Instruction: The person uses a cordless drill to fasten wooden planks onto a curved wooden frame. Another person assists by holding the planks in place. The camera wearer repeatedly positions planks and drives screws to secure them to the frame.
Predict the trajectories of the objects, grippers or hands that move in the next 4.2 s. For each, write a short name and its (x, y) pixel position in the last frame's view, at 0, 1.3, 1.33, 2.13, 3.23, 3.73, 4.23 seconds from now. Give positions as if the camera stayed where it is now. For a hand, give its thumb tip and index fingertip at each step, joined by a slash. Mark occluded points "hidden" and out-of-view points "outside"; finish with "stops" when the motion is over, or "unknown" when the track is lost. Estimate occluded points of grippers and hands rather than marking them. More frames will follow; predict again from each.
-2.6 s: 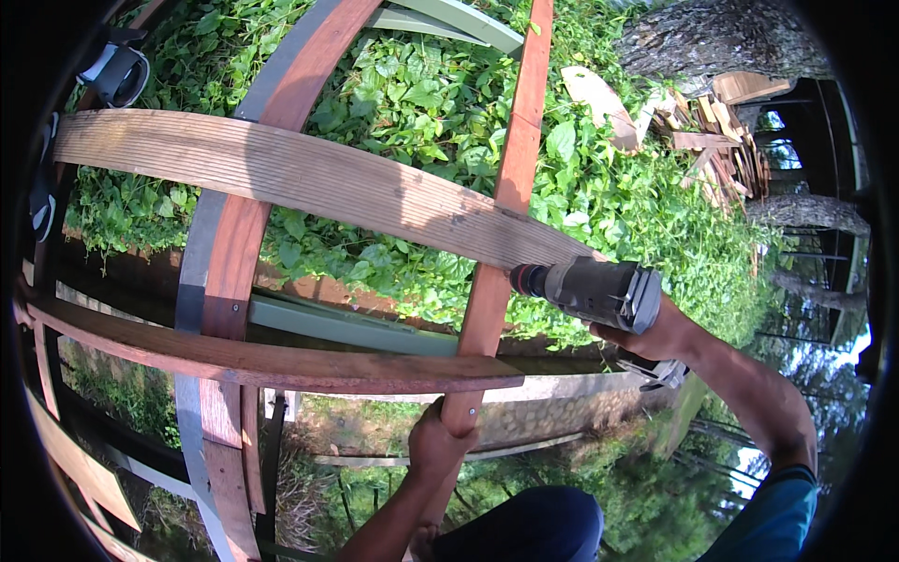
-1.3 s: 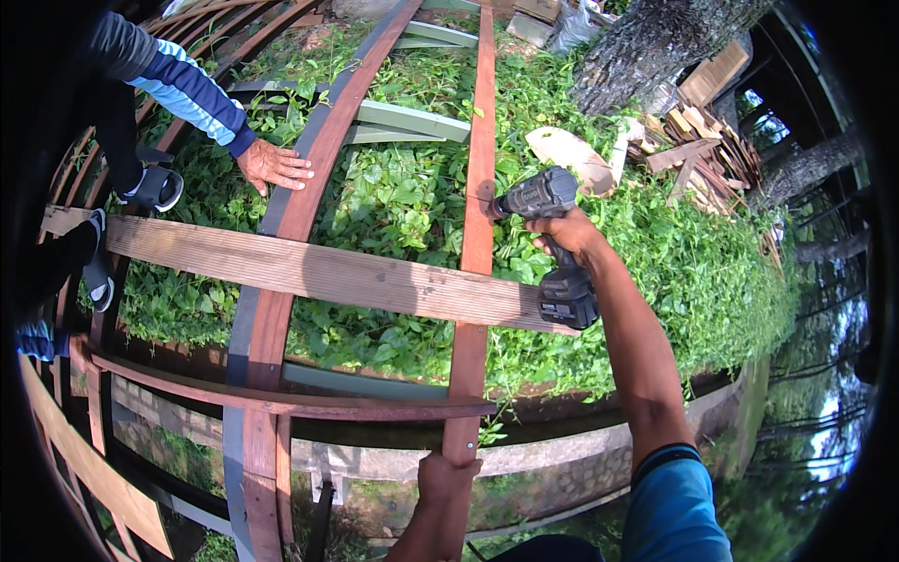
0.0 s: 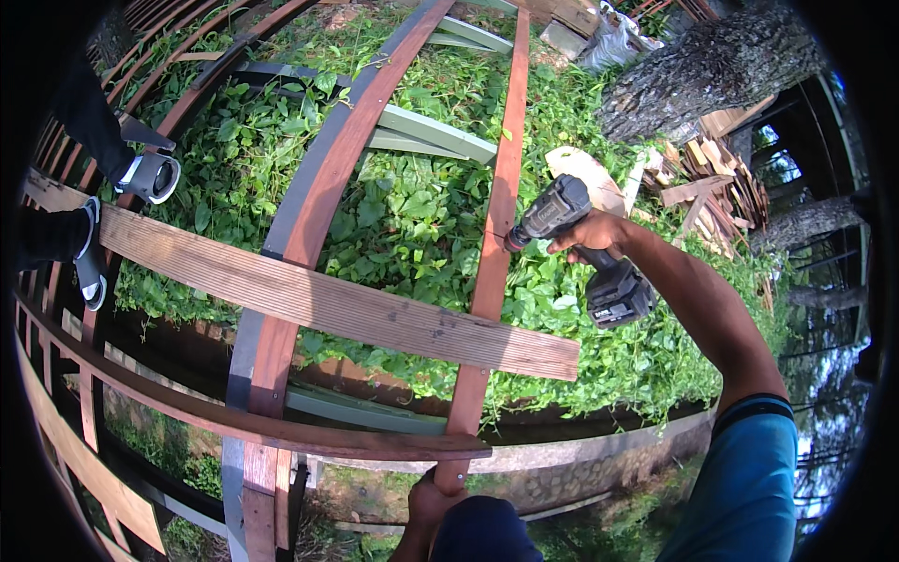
cordless drill: (559, 214) (553, 220) (552, 219) (586, 371) outside outside (104, 496)
left hand: (468, 490)/(446, 475) (463, 492)/(441, 477) (463, 492)/(441, 476) (468, 477)/(442, 463) outside outside (141, 514)/(125, 499)
right hand: (553, 248)/(546, 241) (543, 255)/(540, 237) (540, 252)/(538, 233) (563, 394)/(578, 363) outside outside outside

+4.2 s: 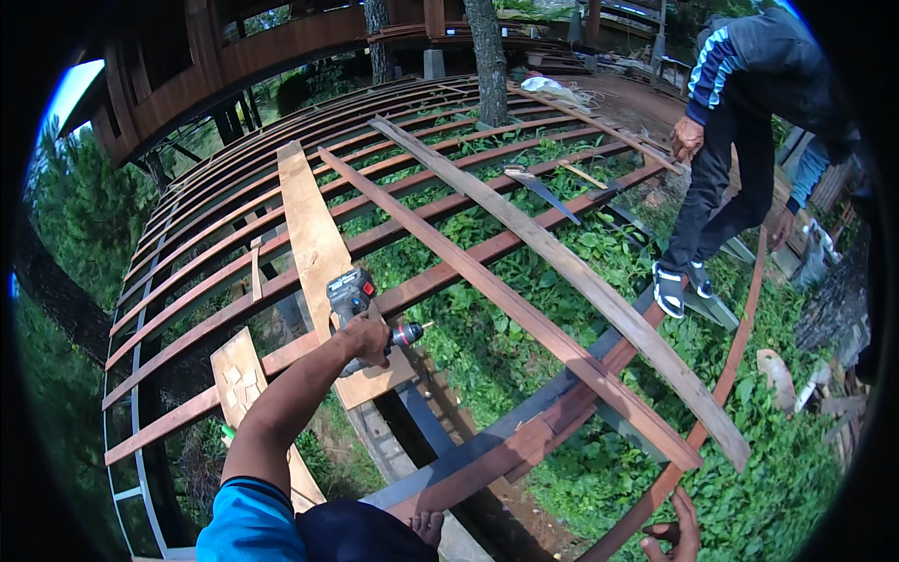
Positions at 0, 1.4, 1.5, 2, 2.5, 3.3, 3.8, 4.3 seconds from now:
short plywood board with chisel and wood scraps: (250, 400) (250, 400) (250, 400) (250, 400) (250, 400) (276, 460) (265, 439) (326, 394)
left hand: (382, 369)/(376, 350) (365, 350)/(372, 314) (383, 349)/(387, 309) (482, 484)/(509, 453) (402, 475)/(410, 448) (238, 465)/(255, 481) (230, 449)/(247, 461) (275, 385)/(291, 404)
right hand: (649, 541)/(681, 496) (597, 537)/(627, 541) (597, 529)/(619, 536) outside/(616, 551) (676, 528)/(684, 505) (616, 522)/(609, 497) (591, 530)/(589, 505) (584, 501)/(579, 474)

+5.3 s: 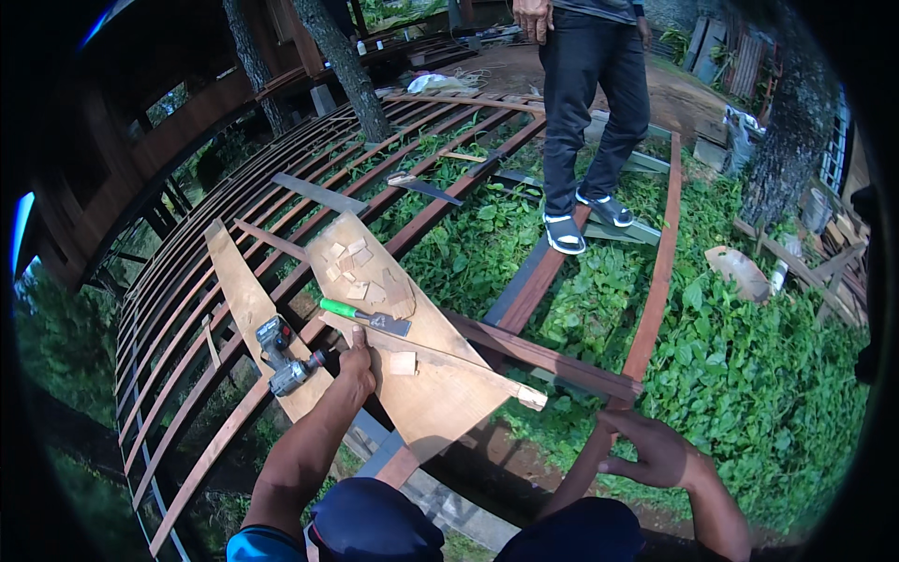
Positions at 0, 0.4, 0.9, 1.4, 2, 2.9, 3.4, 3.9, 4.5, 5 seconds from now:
short plywood board with chisel and wood scraps: (393, 334) (435, 272) (465, 268) (461, 272) (472, 265) stops
long reddish wooden plank: (471, 332) (471, 332) (471, 332) (471, 332) (471, 332) (487, 338) (467, 328) (467, 328) (405, 306) (414, 312)
left hand: (357, 325)/(370, 336) (396, 267)/(409, 271) (440, 263)/(451, 283) (448, 269)/(457, 285) (435, 209)/(447, 211) (514, 350)/(528, 345) (485, 273)/(488, 261) (411, 258)/(419, 250) (474, 340)/(475, 326) (406, 313)/(407, 299)
right hand: (599, 472)/(605, 414) (619, 513)/(627, 475) (623, 513)/(640, 480) (610, 524)/(628, 508) (557, 559)/outside outside outside outside outside outside

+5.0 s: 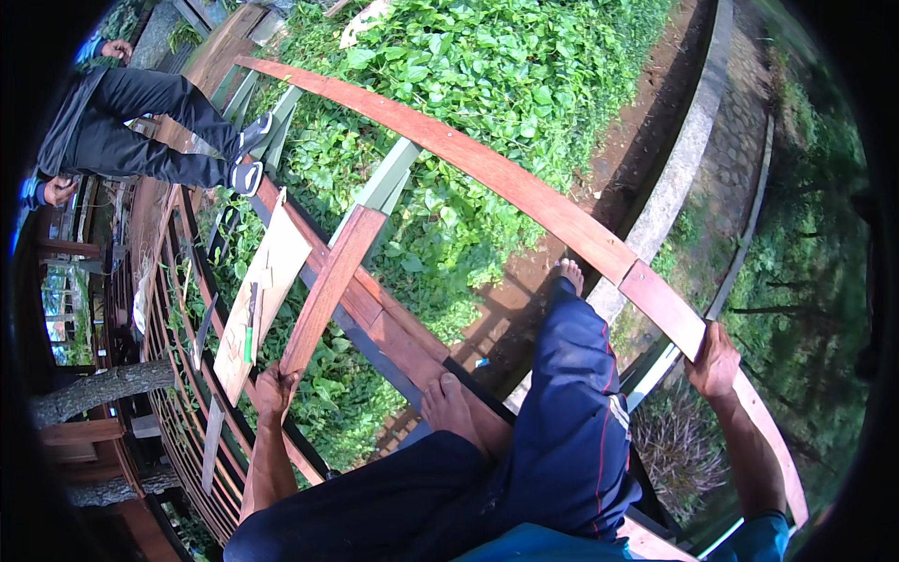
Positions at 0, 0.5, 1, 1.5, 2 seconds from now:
long reddish wooden plank: (292, 365) (322, 319) (317, 312) (298, 363) (298, 363)
left hand: (298, 374)/(284, 370) (329, 319)/(311, 311) (318, 314)/(301, 307) (277, 382)/(275, 363) (243, 435)/(234, 425)
right hand: (693, 355)/(706, 330) (690, 355)/(703, 327) (689, 352)/(702, 329) (694, 349)/(711, 314) (715, 344)/(724, 316)

